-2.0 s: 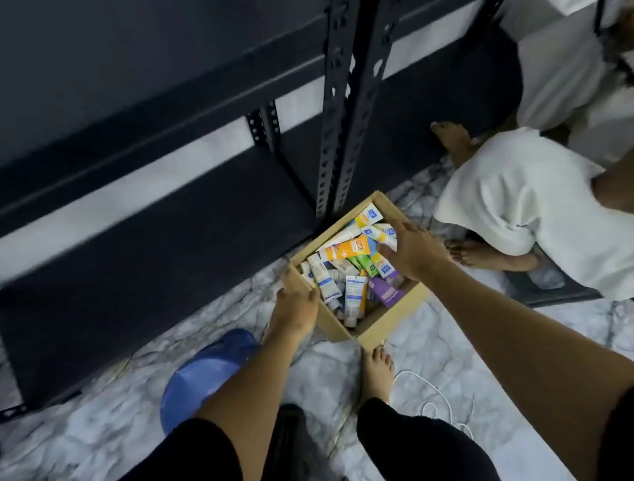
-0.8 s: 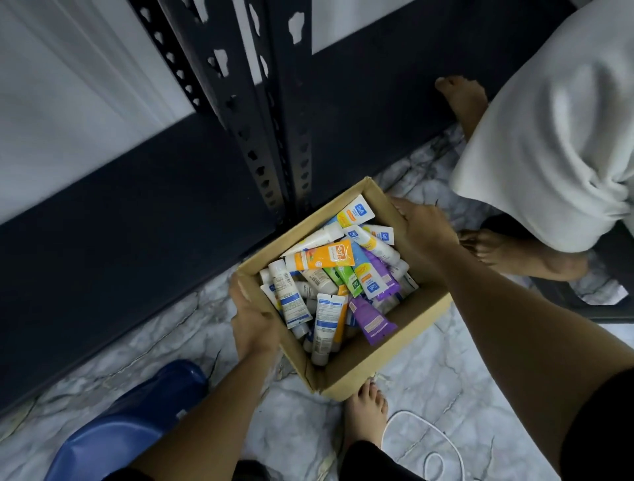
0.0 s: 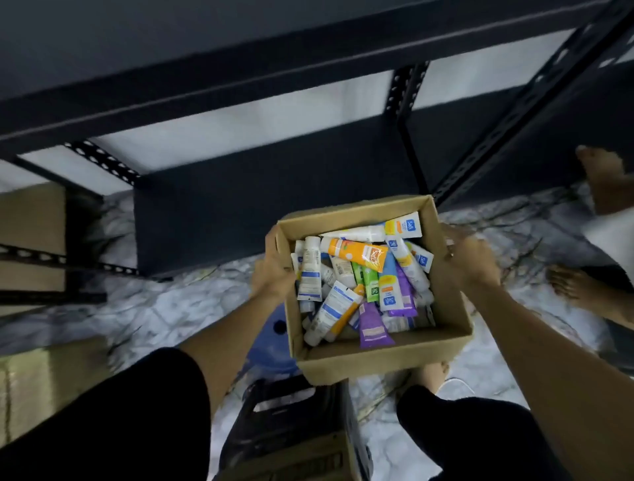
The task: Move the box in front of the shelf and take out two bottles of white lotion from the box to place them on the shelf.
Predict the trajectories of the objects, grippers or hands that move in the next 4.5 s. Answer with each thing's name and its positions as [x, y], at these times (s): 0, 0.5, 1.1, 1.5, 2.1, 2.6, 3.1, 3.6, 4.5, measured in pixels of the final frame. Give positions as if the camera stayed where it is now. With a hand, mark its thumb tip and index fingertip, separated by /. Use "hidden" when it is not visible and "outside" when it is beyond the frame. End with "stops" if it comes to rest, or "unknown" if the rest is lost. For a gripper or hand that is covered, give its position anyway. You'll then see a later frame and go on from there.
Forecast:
open cardboard box: [369, 291] [216, 338] [198, 357] [204, 382] [204, 399] [207, 375] stops
white lotion tube with golden band: [332, 312] [332, 312] [332, 312] [332, 312] [332, 312] [332, 312] [234, 349] [241, 349] [210, 338]
white lotion tube with golden band: [407, 263] [407, 263] [407, 263] [407, 263] [407, 263] [407, 263] [300, 288] [300, 293] [281, 295]
left hand: [298, 260]/[279, 222] [186, 298]/[167, 264] [169, 321]/[155, 287] [173, 322]/[154, 291] [180, 323]/[154, 295] [226, 338]/[216, 308] [250, 351]/[237, 333] [254, 349]/[238, 323] [203, 319]/[206, 307]
right hand: [450, 250]/[456, 251] [318, 271]/[323, 254] [305, 288]/[309, 268] [316, 302]/[309, 277] [302, 304]/[308, 285] [286, 299]/[284, 273] [290, 293]/[288, 280] [297, 299]/[286, 287] [274, 289]/[260, 277]

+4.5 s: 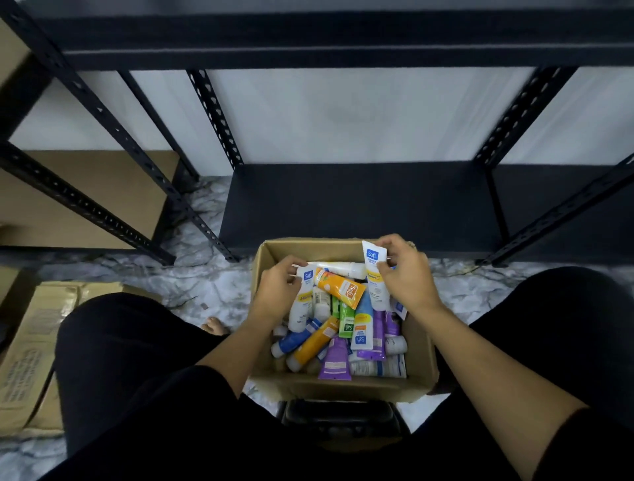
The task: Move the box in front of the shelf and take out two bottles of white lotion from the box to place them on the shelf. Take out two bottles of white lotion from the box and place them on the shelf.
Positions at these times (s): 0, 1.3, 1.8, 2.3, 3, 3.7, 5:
white lotion tube with golden band: [302, 298] outside outside outside outside stops
white lotion tube with golden band: [376, 276] outside outside outside outside stops
left hand: [297, 280]/[306, 268] outside outside outside outside [243, 69]/[216, 21] [299, 296]/[290, 271]
right hand: [380, 263]/[375, 245] outside outside outside outside [296, 89]/[308, 9] [348, 285]/[352, 259]

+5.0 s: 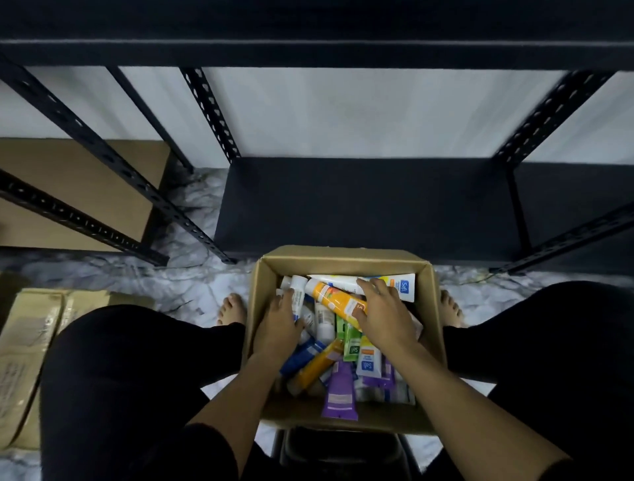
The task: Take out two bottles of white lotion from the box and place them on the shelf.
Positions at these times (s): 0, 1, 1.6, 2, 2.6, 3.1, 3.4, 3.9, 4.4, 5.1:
white lotion tube with lemon-yellow band: [296, 297] [297, 295] [297, 294] [297, 251] outside outside outside outside outside outside
white lotion tube with lemon-yellow band: [340, 283] [342, 292] [346, 291] [360, 243] outside outside outside outside outside outside
left hand: [301, 316]/[290, 286] [302, 324]/[290, 298] [294, 295]/[288, 285] [280, 261]/[271, 236] unknown
right hand: [356, 306]/[361, 276] [356, 304]/[363, 293] [360, 319]/[358, 289] [371, 286]/[371, 249] outside unknown

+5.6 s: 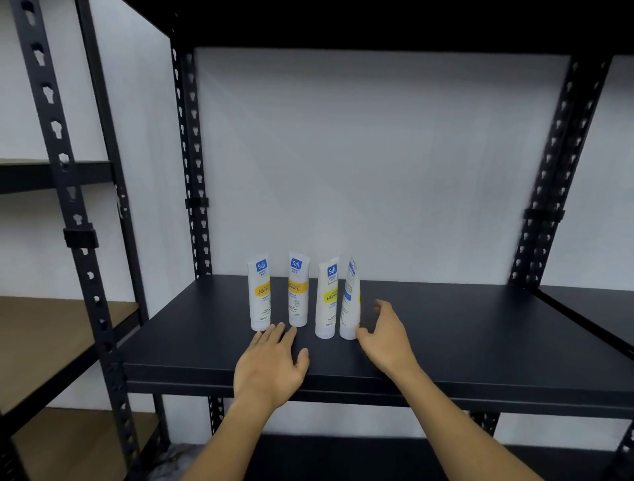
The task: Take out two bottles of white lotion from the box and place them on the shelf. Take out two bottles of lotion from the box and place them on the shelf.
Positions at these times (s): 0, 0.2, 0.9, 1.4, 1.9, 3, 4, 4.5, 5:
left hand: [304, 344]/[295, 318] [302, 352]/[293, 327] outside/[289, 465] outside outside outside outside outside outside
right hand: [357, 330]/[375, 302] [361, 344]/[374, 321] outside/[365, 456] outside outside outside outside outside outside

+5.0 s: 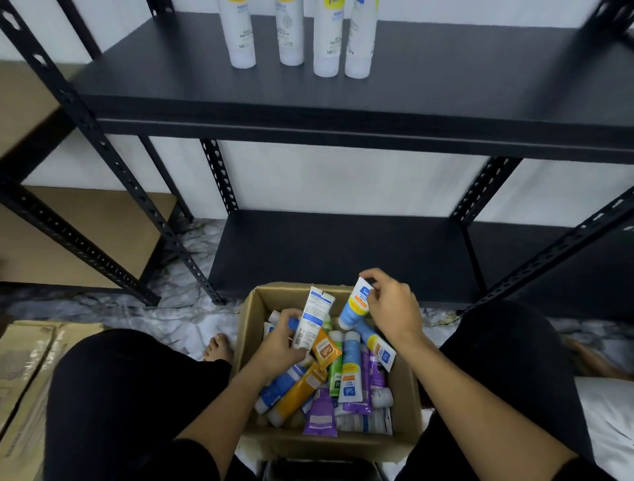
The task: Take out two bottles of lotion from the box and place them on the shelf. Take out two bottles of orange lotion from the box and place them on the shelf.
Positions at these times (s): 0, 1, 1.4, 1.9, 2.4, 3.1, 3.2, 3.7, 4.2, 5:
white lotion tube with blue-striped back: [312, 319] [360, 33] outside outside outside [425, 17] [422, 18] [422, 35] stops
blue, yellow and white lotion tube: [356, 303] [504, 31] outside [477, 19] [467, 36] stops
left hand: [307, 350]/[304, 314] [356, 96]/[340, 15] [389, 52]/outside [412, 35]/outside [439, 37]/outside [428, 58]/outside [428, 59]/outside [422, 72]/outside [385, 127]/[373, 96] [298, 320]/[289, 301]
right hand: [374, 292]/[363, 276] outside outside outside [516, 49]/[536, 12] [486, 80]/[495, 62] [486, 80]/[496, 61] [486, 83]/[496, 65] [473, 107]/[490, 84] [349, 335]/[358, 315]

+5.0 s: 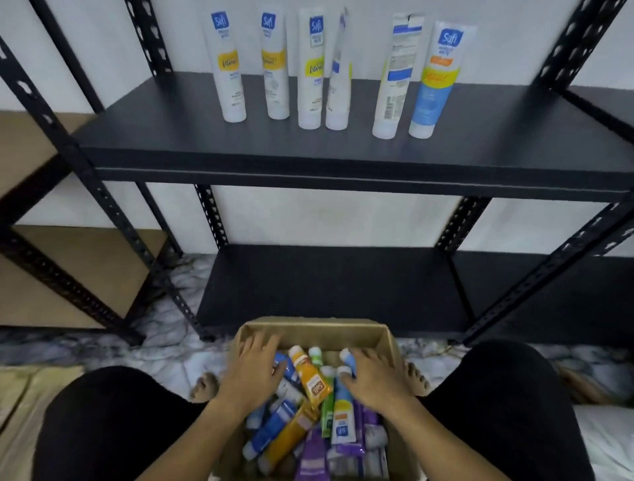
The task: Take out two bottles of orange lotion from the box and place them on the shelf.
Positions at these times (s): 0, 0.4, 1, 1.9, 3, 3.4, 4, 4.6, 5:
orange lotion tube: [288, 438] [288, 438] [288, 435] [282, 399] [279, 381] [277, 360] [233, 227] outside outside
orange lotion tube: [310, 376] [310, 376] [310, 376] [304, 377] [319, 364] [338, 343] [331, 214] [232, 26] [235, 69]
left hand: [287, 354]/[279, 334] [289, 388]/[290, 356] [308, 411]/[302, 393] [279, 384]/[275, 379] [273, 369]/[280, 349] [272, 348]/[283, 330] [232, 196]/[239, 173] outside outside
right hand: [340, 369]/[348, 347] [349, 379]/[348, 353] [335, 388]/[336, 372] [307, 383]/[316, 357] [325, 361]/[321, 351] [343, 336]/[339, 321] [333, 184]/[326, 156] outside [225, 9]/outside

